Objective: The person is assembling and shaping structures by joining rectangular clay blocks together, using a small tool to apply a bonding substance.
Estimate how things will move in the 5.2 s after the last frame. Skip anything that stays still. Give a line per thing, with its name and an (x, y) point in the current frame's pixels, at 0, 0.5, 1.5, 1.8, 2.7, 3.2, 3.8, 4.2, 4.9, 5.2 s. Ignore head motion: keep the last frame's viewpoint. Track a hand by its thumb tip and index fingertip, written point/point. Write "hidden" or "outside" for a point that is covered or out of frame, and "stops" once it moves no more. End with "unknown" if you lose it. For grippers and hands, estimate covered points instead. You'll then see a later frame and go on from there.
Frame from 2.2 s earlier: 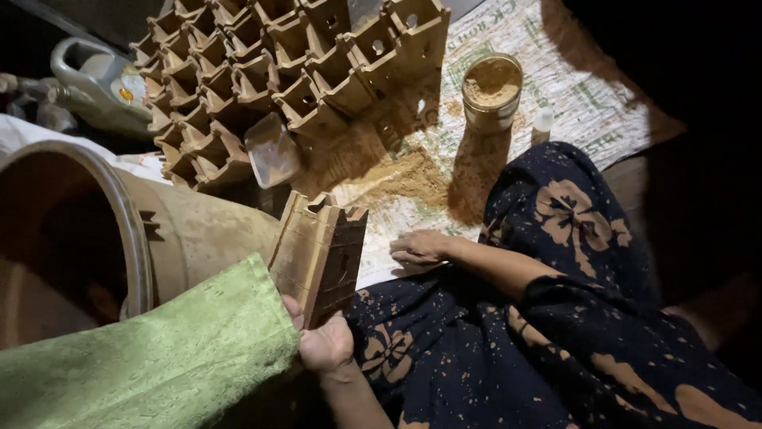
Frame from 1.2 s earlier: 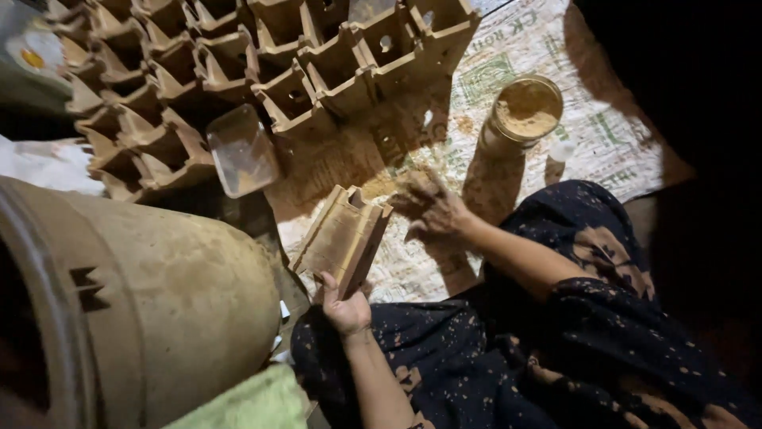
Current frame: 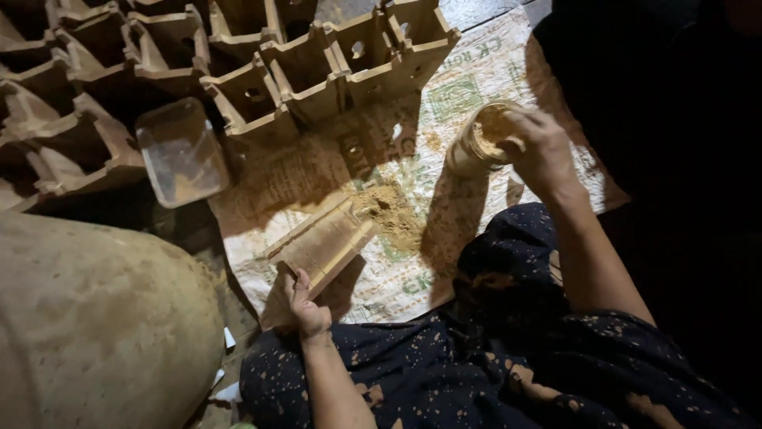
hollow rectangular clay block: (321, 244) (330, 243) (330, 246) (327, 247) (330, 248) (330, 249) (332, 246) (336, 250) (338, 247) (340, 243)
left hand: (301, 274)/(293, 266) (308, 262)/(297, 253) (305, 271)/(296, 266) (311, 280)/(296, 269) (311, 293)/(307, 268) (323, 285)/(308, 271) (316, 281)/(310, 266) (319, 279)/(309, 256) (317, 280)/(310, 265) (321, 282)/(314, 266)
right hand: (500, 144)/(507, 116) (475, 138)/(484, 122) (480, 147)/(482, 143) (486, 138)/(481, 137) (406, 204)/(406, 196) (437, 180)/(430, 171) (488, 134)/(486, 137) (442, 186)/(446, 172) (415, 210)/(413, 208) (406, 231)/(407, 227)

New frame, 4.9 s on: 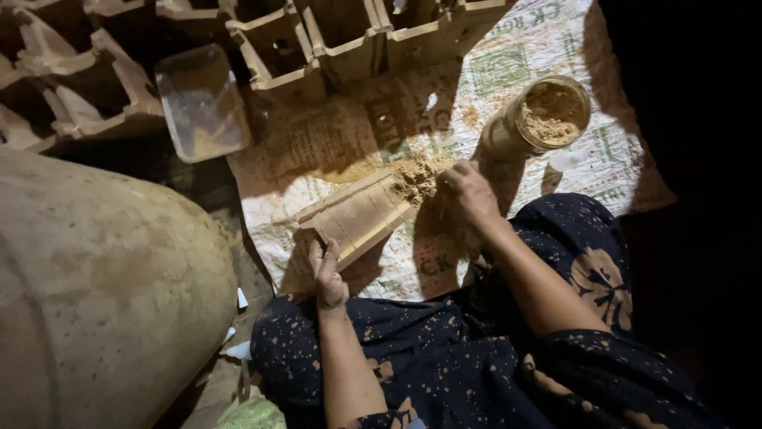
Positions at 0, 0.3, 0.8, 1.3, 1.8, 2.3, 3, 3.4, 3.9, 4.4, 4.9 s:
left hand: (335, 250)/(328, 234) (340, 253)/(333, 235) (346, 256)/(343, 241) (343, 251)/(341, 235) (345, 249)/(339, 235) (343, 249)/(332, 232) (346, 237)/(326, 231) (350, 247)/(325, 236) (380, 256)/(347, 225) stops
right hand: (442, 186)/(441, 183) (436, 207)/(436, 204) (418, 212)/(420, 198) (415, 225)/(419, 206) (417, 226)/(419, 206) (423, 220)/(423, 190) (418, 225)/(421, 196) (417, 215)/(421, 188) (434, 181)/(431, 172) (423, 208)/(425, 201) (414, 218)/(423, 187)

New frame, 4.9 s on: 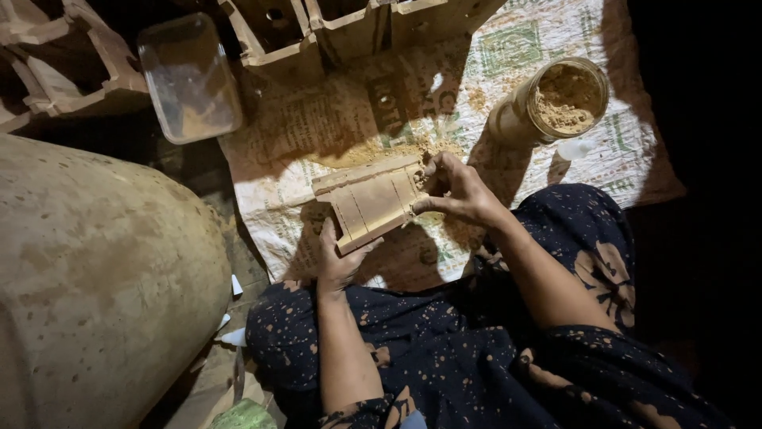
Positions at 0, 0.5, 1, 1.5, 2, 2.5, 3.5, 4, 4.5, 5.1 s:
left hand: (381, 243)/(349, 207) (382, 245)/(352, 208) (381, 243)/(351, 209) (381, 245)/(352, 209) (386, 243)/(350, 209) (380, 242)/(338, 210) (373, 234)/(349, 220) stops
right hand: (416, 204)/(426, 171) (420, 196)/(426, 167) (414, 206)/(422, 170) (420, 203)/(425, 169) (408, 207)/(424, 165) (405, 202)/(421, 168) (411, 183)/(416, 188) (380, 228)/(379, 203) (382, 231)/(381, 210) (389, 224)/(390, 210)

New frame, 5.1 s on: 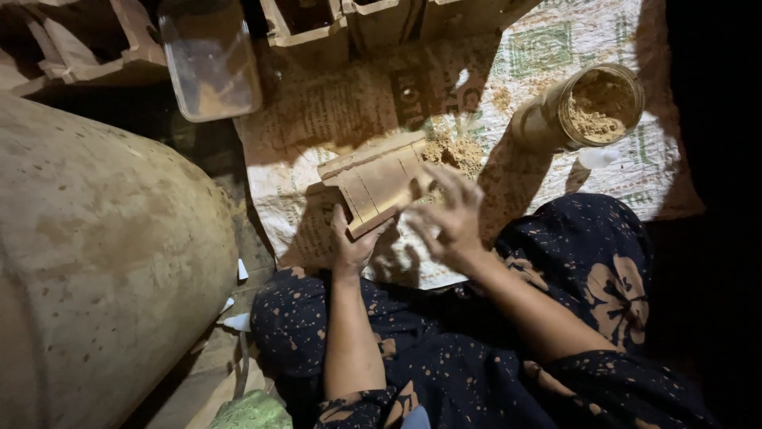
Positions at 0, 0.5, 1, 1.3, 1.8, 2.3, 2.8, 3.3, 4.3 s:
hollow rectangular clay block: (376, 182) (394, 193) (395, 190) (398, 189) (382, 181) stops
left hand: (387, 219)/(362, 190) (402, 235)/(379, 194) (396, 226)/(376, 193) (403, 228)/(378, 193) (400, 220)/(374, 201) (394, 220)/(364, 202) (386, 223)/(363, 205) (388, 223)/(366, 199) (391, 218)/(368, 196)
right hand: (404, 214)/(406, 200) (418, 208)/(446, 150) (417, 200)/(445, 147) (434, 170)/(451, 144) (451, 163)/(453, 160) (411, 188)/(414, 194) (391, 231)/(387, 205) (399, 223)/(401, 194) (440, 173)/(445, 172)

